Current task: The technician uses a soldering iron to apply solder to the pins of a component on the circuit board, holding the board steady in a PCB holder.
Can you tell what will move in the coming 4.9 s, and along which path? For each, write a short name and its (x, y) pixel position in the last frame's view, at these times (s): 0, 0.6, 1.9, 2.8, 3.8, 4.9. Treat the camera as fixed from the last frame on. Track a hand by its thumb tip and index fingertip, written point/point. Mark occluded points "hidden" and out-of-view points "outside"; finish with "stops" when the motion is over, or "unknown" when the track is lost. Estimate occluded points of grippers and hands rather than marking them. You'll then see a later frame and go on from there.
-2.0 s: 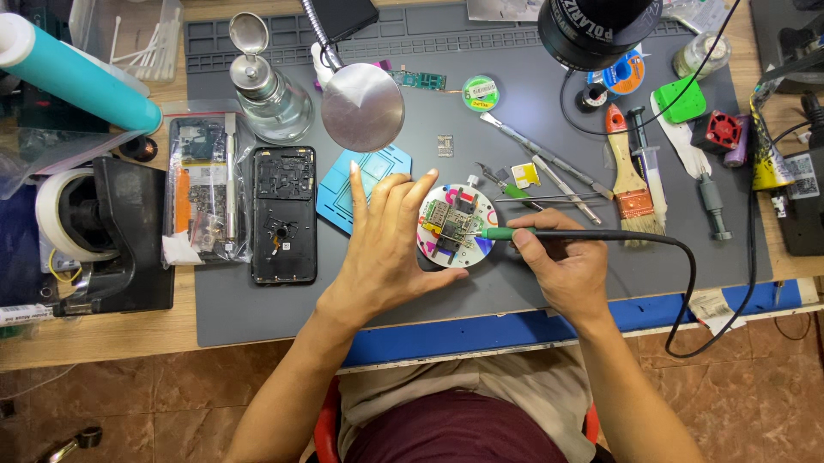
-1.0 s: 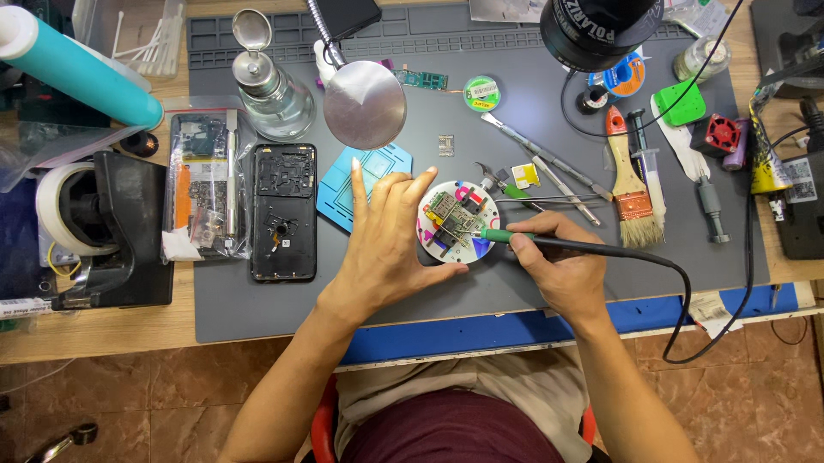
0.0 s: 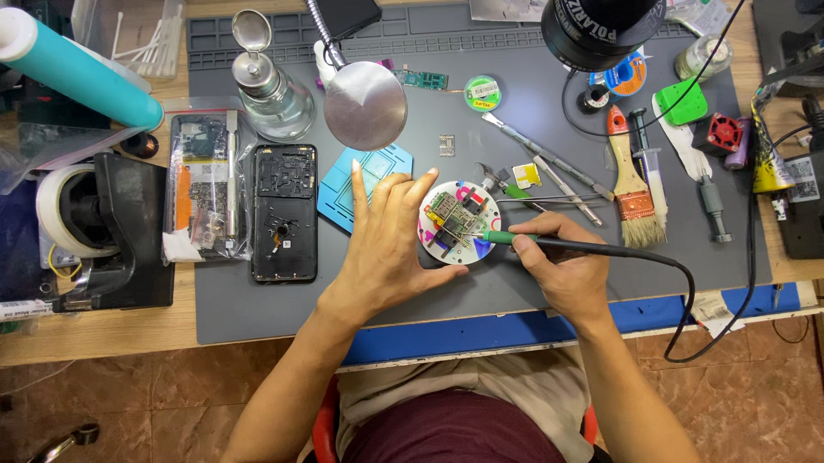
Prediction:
green-grip soldering iron: (530, 240) (532, 239) (534, 237) (564, 230) (528, 241) (520, 240)
left hand: (467, 270)/(433, 172) (466, 271)/(434, 173) (467, 270)/(433, 174) (468, 272)/(455, 175) (466, 282)/(438, 173) (464, 280)/(434, 174)
right hand: (518, 236)/(515, 230) (518, 236)/(515, 229) (519, 233)/(516, 228) (554, 225)/(552, 219) (507, 235)/(511, 231) (500, 234)/(502, 232)

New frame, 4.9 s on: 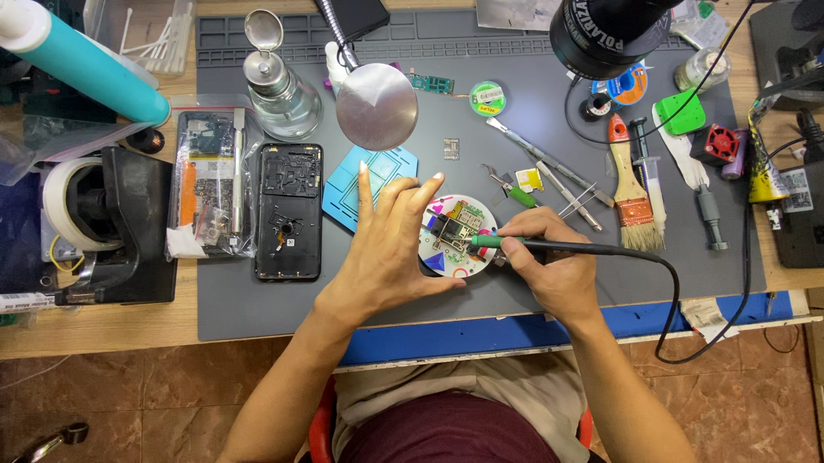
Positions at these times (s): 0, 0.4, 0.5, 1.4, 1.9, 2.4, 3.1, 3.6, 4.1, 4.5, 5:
green-grip soldering iron: (521, 243) (521, 242) (520, 242) (521, 241) (570, 245) (577, 250) (573, 259) (564, 265) (534, 268) (512, 262) (490, 239)
round white PCB holder with circuit board: (456, 235) (456, 236) (456, 236) (455, 235) (458, 241) (458, 242) (453, 239) (456, 250) (449, 241) (418, 209) (407, 206)
left hand: (465, 282)/(439, 176) (466, 282)/(439, 176) (466, 282)/(439, 175) (465, 281)/(440, 175) (465, 287)/(448, 181) (457, 284)/(451, 188) (468, 278)/(429, 196) (444, 292)/(457, 198) (450, 281)/(436, 194) (428, 247)/(394, 188) (422, 242)/(384, 194)
right hand: (502, 237)/(505, 234) (502, 237)/(504, 234) (502, 236)/(504, 234) (502, 235)/(502, 232) (562, 237)/(558, 234) (573, 239)/(568, 237) (566, 249)/(562, 247) (555, 254)/(553, 250) (522, 255)/(526, 250) (491, 255)/(503, 241) (471, 233)/(479, 218)

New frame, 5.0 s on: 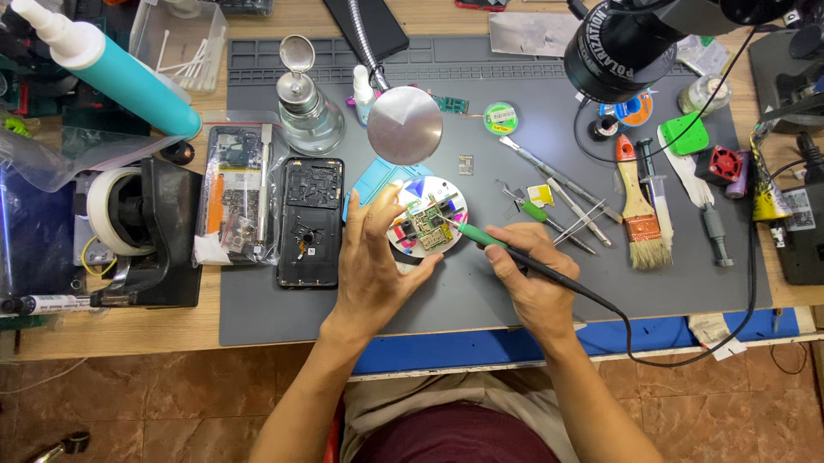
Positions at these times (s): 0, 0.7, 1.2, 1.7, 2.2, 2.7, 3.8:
green-grip soldering iron: (506, 251) (500, 250) (499, 251) (500, 251) (509, 261) (497, 264) (496, 264)
left hand: (438, 253)/(406, 205) (440, 255)/(405, 213) (442, 255)/(403, 231) (442, 255)/(403, 237) (441, 256)/(404, 242) (441, 256)/(407, 244) (442, 256)/(408, 248)
right hand: (487, 244)/(495, 230) (478, 246)/(486, 228) (479, 247)/(485, 229) (480, 248)/(486, 229) (499, 261)/(501, 243) (488, 262)/(489, 244) (487, 261)/(487, 244)

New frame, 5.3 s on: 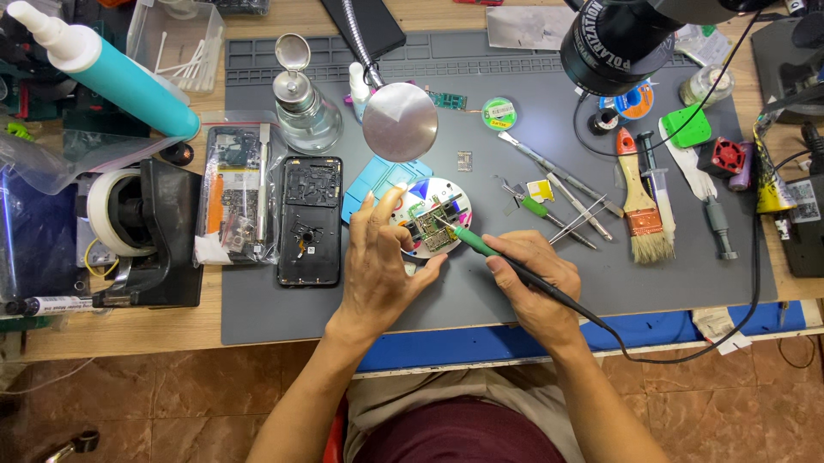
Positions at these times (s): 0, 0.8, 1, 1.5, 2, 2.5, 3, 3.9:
green-grip soldering iron: (500, 258) (500, 259) (498, 259) (497, 259) (496, 257) (500, 257) (501, 256) (532, 252)
left hand: (441, 253)/(406, 247) (441, 253)/(405, 247) (440, 254)/(405, 247) (441, 253)/(406, 246) (441, 253)/(405, 247) (441, 254)/(405, 248) (441, 255)/(405, 248) (433, 260)/(411, 205)
right hand: (491, 256)/(489, 240) (492, 255)/(490, 240) (490, 255)/(489, 240) (489, 258)/(488, 240) (487, 258)/(486, 238) (489, 257)/(490, 238) (491, 257)/(492, 240) (531, 245)/(520, 228)

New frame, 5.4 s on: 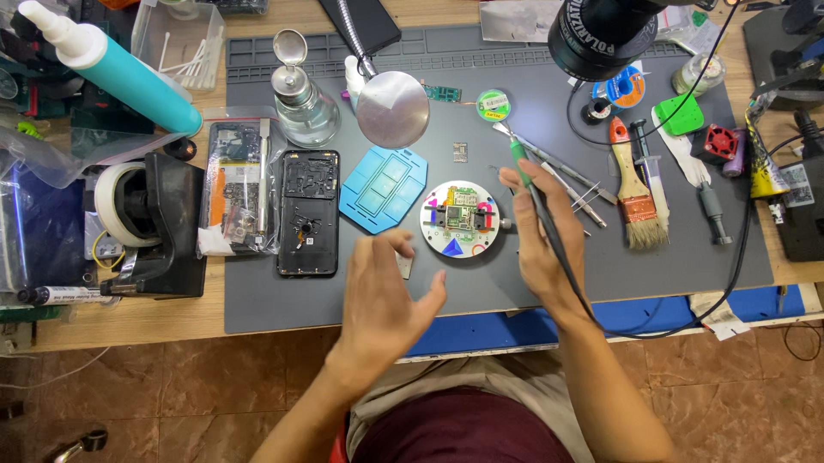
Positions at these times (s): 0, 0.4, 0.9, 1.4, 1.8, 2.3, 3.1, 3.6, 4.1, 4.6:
green-grip soldering iron: (534, 193) (538, 248) (526, 247) (519, 247) (520, 245) (520, 245) (528, 239) stops
left hand: (440, 279)/(413, 256) (452, 265)/(456, 159) (462, 260)/(449, 155) stops
right hand: (522, 197)/(520, 164) (524, 243)/(528, 227) (511, 239)/(515, 229) (503, 236)/(504, 230) (504, 236)/(505, 230) (502, 236)/(503, 229) (509, 232)/(511, 226) stops

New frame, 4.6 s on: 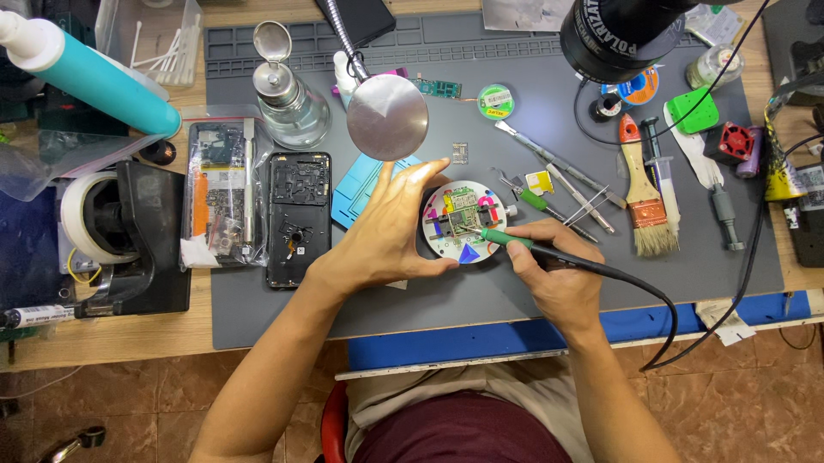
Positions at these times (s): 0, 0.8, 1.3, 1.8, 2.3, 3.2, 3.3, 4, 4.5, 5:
right hand: (509, 238)/(509, 233) (506, 239)/(505, 232) (510, 239)/(510, 234) (511, 239)/(511, 235) (515, 238)/(515, 235) (510, 239)/(509, 234) (510, 239)/(511, 235) (528, 232)/(522, 225) (517, 237)/(517, 229) (512, 238)/(513, 233)

